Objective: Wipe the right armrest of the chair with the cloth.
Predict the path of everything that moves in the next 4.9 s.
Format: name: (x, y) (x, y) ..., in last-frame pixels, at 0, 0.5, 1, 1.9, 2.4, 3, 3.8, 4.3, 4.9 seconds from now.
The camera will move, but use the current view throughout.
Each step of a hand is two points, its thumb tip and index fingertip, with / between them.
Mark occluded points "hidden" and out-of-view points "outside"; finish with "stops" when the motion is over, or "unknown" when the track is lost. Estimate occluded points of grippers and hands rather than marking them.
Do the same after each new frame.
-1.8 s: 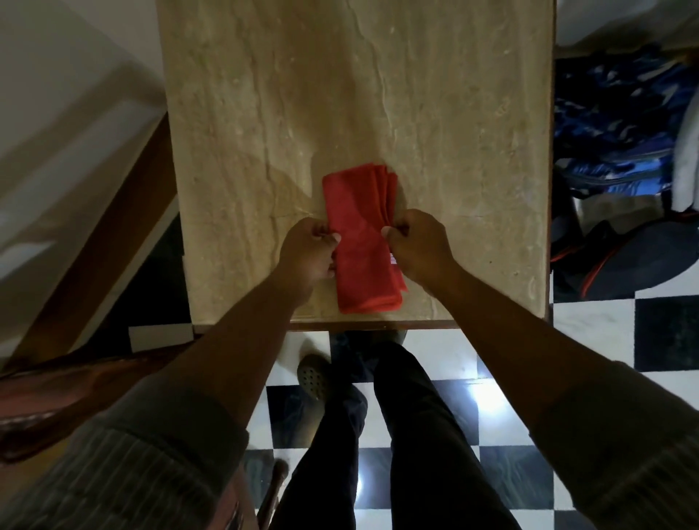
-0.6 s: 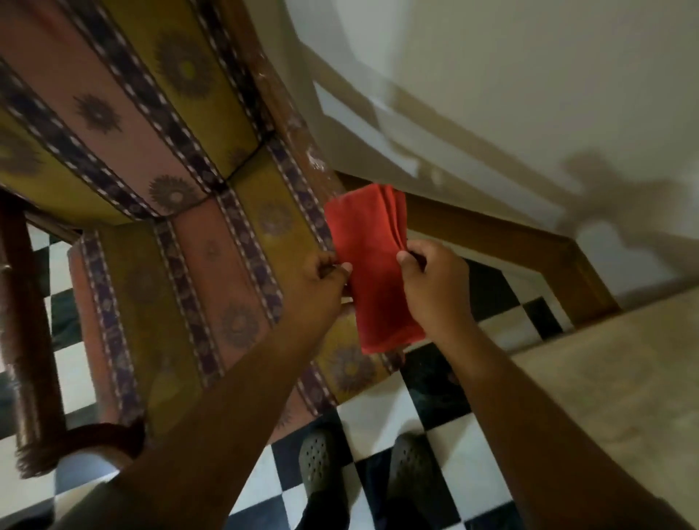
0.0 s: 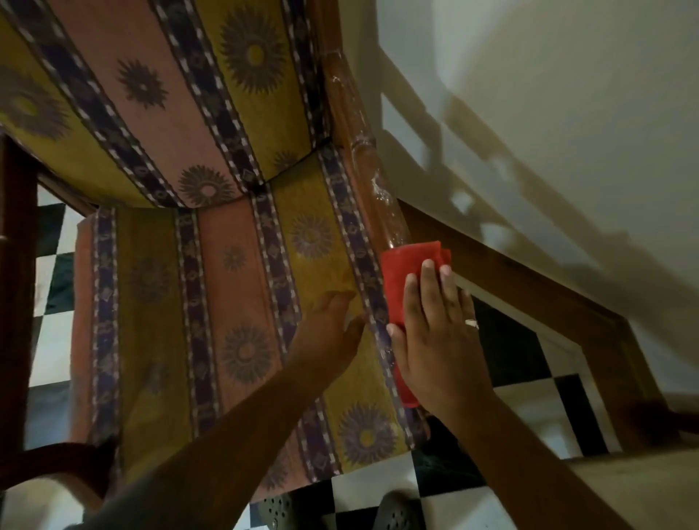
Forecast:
folded red cloth: (424, 322) (402, 288) (389, 277) (368, 203) (358, 179) (348, 145) (344, 103) (343, 102) (349, 112)
left hand: (363, 311)/(351, 287) (347, 314)/(332, 268) (345, 316)/(332, 269) (323, 272)/(311, 218) (325, 273)/(310, 219) (324, 271)/(311, 222) stops
right hand: (393, 322)/(416, 277) (379, 266)/(392, 215) (373, 272)/(377, 235) (358, 190)/(363, 149) (346, 181)/(343, 144) (336, 142)/(334, 103) (323, 88)/(334, 49) (319, 90)/(332, 44) (329, 113)/(326, 64)

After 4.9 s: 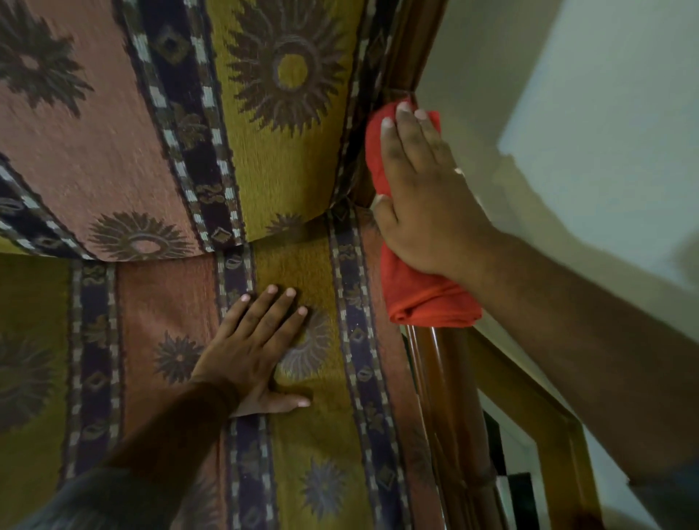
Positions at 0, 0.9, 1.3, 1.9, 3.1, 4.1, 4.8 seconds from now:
folded red cloth: (421, 215) (420, 234) (433, 303) (445, 339) (434, 345) (431, 290) outside
left hand: (310, 402)/(296, 311) (313, 398)/(295, 309) (315, 399)/(295, 308) (316, 395)/(300, 303) (316, 396)/(297, 303) (314, 394)/(297, 305) (301, 424)/(281, 329)
right hand: (378, 194)/(391, 118) (364, 222)/(372, 144) (393, 278)/(396, 205) (408, 308)/(412, 234) (396, 297)/(407, 230) (393, 265)/(412, 185) (438, 499)/(460, 408)

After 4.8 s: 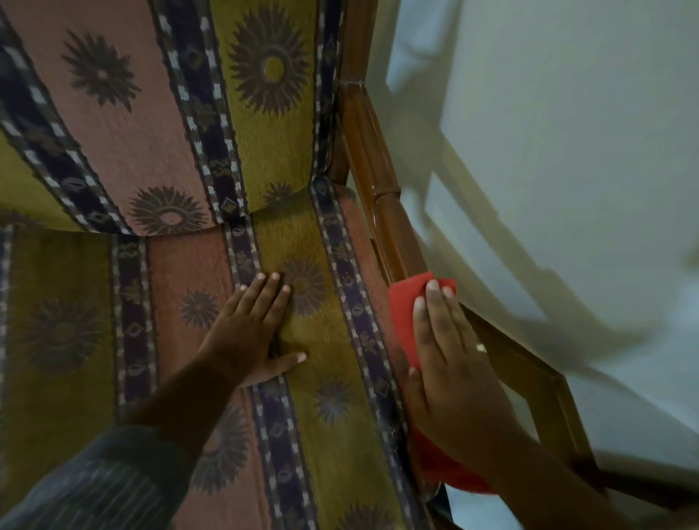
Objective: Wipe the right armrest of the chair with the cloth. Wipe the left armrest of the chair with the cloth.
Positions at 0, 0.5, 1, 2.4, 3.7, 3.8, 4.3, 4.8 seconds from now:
folded red cloth: (440, 380) (440, 378) (256, 399) outside outside outside outside outside
left hand: (305, 352)/(282, 284) (420, 356)/(420, 388) (217, 381)/(223, 417) outside outside outside outside outside
right hand: (407, 354)/(419, 297) (465, 322)/(455, 357) (289, 342)/(306, 326) (40, 473)/(63, 399) (40, 470)/(51, 392) (35, 473)/(49, 394) (19, 403)/(36, 326) (30, 405)/(38, 324)

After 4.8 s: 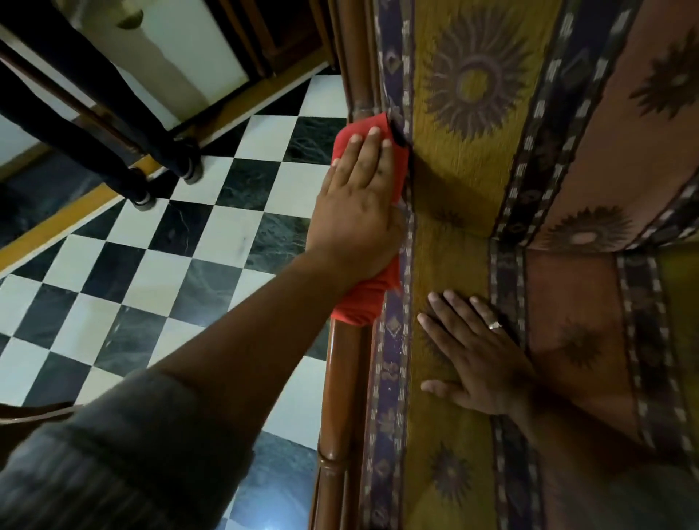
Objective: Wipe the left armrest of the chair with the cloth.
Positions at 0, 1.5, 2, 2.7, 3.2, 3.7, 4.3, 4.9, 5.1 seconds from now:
folded red cloth: (366, 219) (364, 190) (359, 198) (364, 197) (359, 217) (352, 279) (345, 395) (337, 515) (335, 528)
left hand: (397, 196)/(382, 139) (404, 173)/(380, 105) (411, 194)/(387, 117) (422, 172)/(370, 114) (423, 213)/(381, 122) (413, 271)/(379, 184) (412, 397)/(371, 288) (414, 513)/(366, 392) (407, 520)/(364, 404)
right hand: (423, 384)/(426, 312) (423, 383)/(427, 313) (423, 383)/(425, 313) (423, 382)/(426, 313) (422, 382)/(426, 313) (422, 381)/(427, 313) (422, 388)/(435, 320) (421, 421)/(441, 351) (422, 412)/(445, 356)

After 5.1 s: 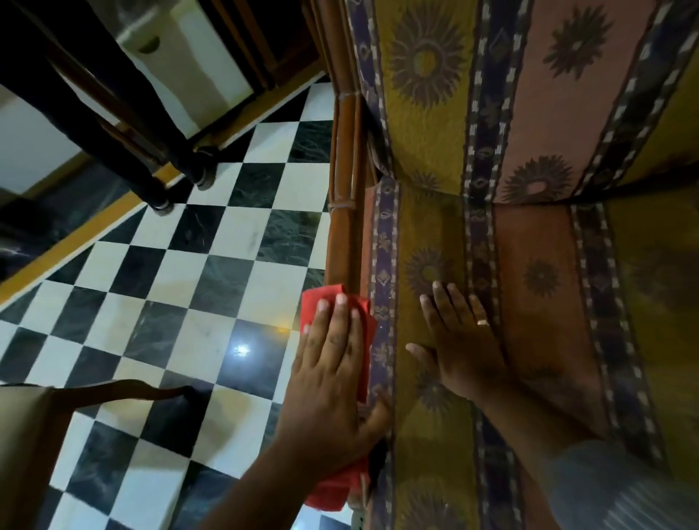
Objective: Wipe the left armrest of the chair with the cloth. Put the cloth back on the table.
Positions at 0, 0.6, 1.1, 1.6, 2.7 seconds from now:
folded red cloth: (334, 393) (326, 392) (522, 492) hidden hidden
left hand: (388, 388)/(353, 309) (301, 364)/(301, 372) (464, 442)/(506, 476) unknown
right hand: (409, 341)/(428, 299) (343, 362)/(353, 369) (575, 477)/(587, 434) unknown

